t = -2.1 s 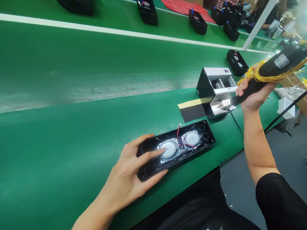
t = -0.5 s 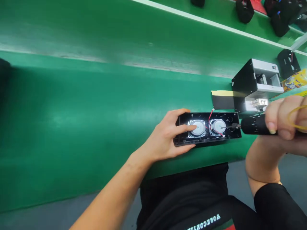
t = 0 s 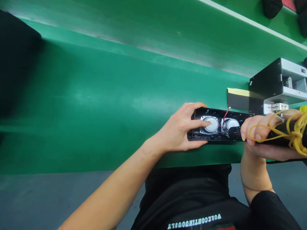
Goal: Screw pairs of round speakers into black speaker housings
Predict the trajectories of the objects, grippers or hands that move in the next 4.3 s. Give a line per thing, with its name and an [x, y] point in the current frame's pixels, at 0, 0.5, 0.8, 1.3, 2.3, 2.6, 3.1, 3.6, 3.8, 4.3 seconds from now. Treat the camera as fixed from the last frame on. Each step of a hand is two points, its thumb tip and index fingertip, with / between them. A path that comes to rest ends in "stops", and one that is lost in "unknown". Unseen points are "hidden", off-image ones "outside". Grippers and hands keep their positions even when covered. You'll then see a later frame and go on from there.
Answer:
black electric screwdriver with yellow cord: [276, 130] [274, 129] [273, 143] [273, 143] outside outside outside outside outside outside
black housing with two fitted speakers: [221, 126] [220, 125] [220, 126] [220, 127] [212, 126] [212, 125] [211, 126] [212, 126] [213, 126] [219, 127]
left hand: [204, 138]/[208, 126] [204, 139]/[208, 126] [206, 140]/[208, 126] [205, 139]/[208, 127] [195, 131]/[201, 121] [195, 132]/[202, 121] [194, 129]/[202, 120] [195, 130]/[203, 120] [196, 137]/[203, 121] [202, 139]/[206, 124]
right hand: [293, 140]/[276, 125] [287, 138]/[264, 126] [253, 149]/[262, 138] [242, 144]/[236, 140] outside outside outside outside outside unknown

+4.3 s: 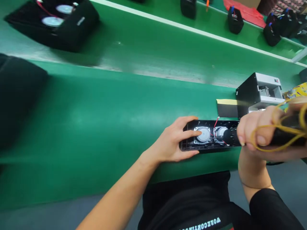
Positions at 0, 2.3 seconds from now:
black electric screwdriver with yellow cord: [273, 131] [212, 135]
right hand: outside/[287, 110] [221, 137]/[194, 128]

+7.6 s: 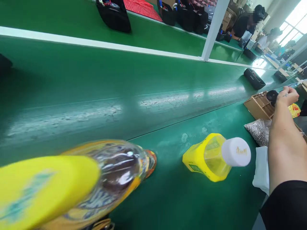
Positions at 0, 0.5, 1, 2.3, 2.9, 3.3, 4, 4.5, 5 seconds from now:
round black speaker with wire: [272, 97] [304, 86] hidden hidden hidden hidden hidden hidden hidden
right hand: [280, 88]/[283, 89] outside unknown

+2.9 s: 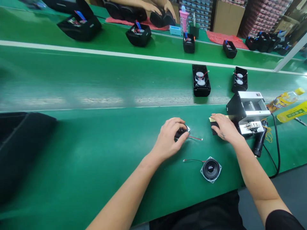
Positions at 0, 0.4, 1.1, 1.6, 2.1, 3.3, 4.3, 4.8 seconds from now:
round black speaker with wire: [181, 133] [178, 130] [178, 130] [178, 130] [178, 130] [181, 132] [198, 141] [198, 142]
black foam sheet with yellow backing: [222, 125] [214, 125] [212, 128] [215, 122] [211, 122] [214, 125] stops
thin black foam strip: hidden hidden hidden [232, 115] [293, 148] [231, 137] [204, 133] [205, 134]
left hand: [187, 133]/[186, 132] [212, 126]/[208, 125] [208, 125]/[209, 128] [203, 117]/[199, 115] [198, 120]/[197, 118] [183, 125]/[179, 120] [200, 138]/[203, 137] [200, 138]/[203, 138]
right hand: [212, 125]/[211, 119] [211, 118]/[212, 115] [209, 120]/[205, 122] [239, 112]/[237, 113] outside [224, 119]/[221, 121] [201, 133]/[201, 136] [201, 133]/[202, 136]

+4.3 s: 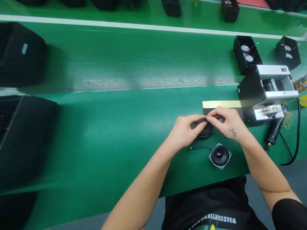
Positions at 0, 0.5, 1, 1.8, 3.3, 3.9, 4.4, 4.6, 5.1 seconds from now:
thin black foam strip: [211, 118] [211, 118] [210, 118] [211, 116] [207, 117] [206, 116] stops
left hand: [206, 123]/[209, 122] [206, 123]/[209, 123] [206, 122]/[209, 123] [203, 117]/[206, 115] [208, 119]/[205, 119] [207, 117]/[198, 121] [207, 117]/[196, 121] [206, 117]/[195, 121] [206, 114]/[195, 121]
right hand: [208, 118]/[208, 121] [208, 118]/[208, 121] [208, 117]/[207, 120] [214, 116]/[217, 119] [210, 116]/[212, 120] [210, 115]/[212, 119] [209, 115]/[213, 121] [208, 116]/[212, 122] [205, 119]/[209, 117]

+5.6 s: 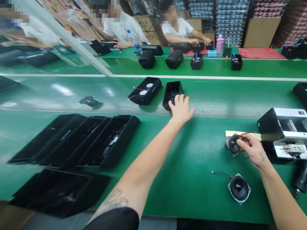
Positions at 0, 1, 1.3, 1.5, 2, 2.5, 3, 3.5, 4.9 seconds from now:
round black speaker with wire: [234, 144] [221, 159] [224, 160] [224, 154] [224, 155] [224, 155] [224, 155] [223, 155] [228, 154]
thin black foam strip: [236, 139] [226, 151] [226, 151] [226, 146] [227, 147] [228, 147] [227, 147] [226, 148] [229, 146]
empty black speaker housing: [173, 95] [148, 136] stops
left hand: [197, 110]/[194, 102] [171, 157]/[166, 141] [226, 154]/[230, 146] [229, 148]/[233, 145] [227, 150]/[230, 149] [227, 149]/[228, 150] [226, 146]/[226, 150] [227, 146]/[225, 149] [218, 155]/[228, 146]
right hand: [236, 140]/[237, 140] [225, 154]/[227, 153] [225, 152]/[227, 151] [228, 146]/[230, 144] [231, 146]/[232, 150] [230, 146]/[233, 151] [230, 147]/[233, 152] [229, 147]/[233, 153] [229, 149]/[229, 150]

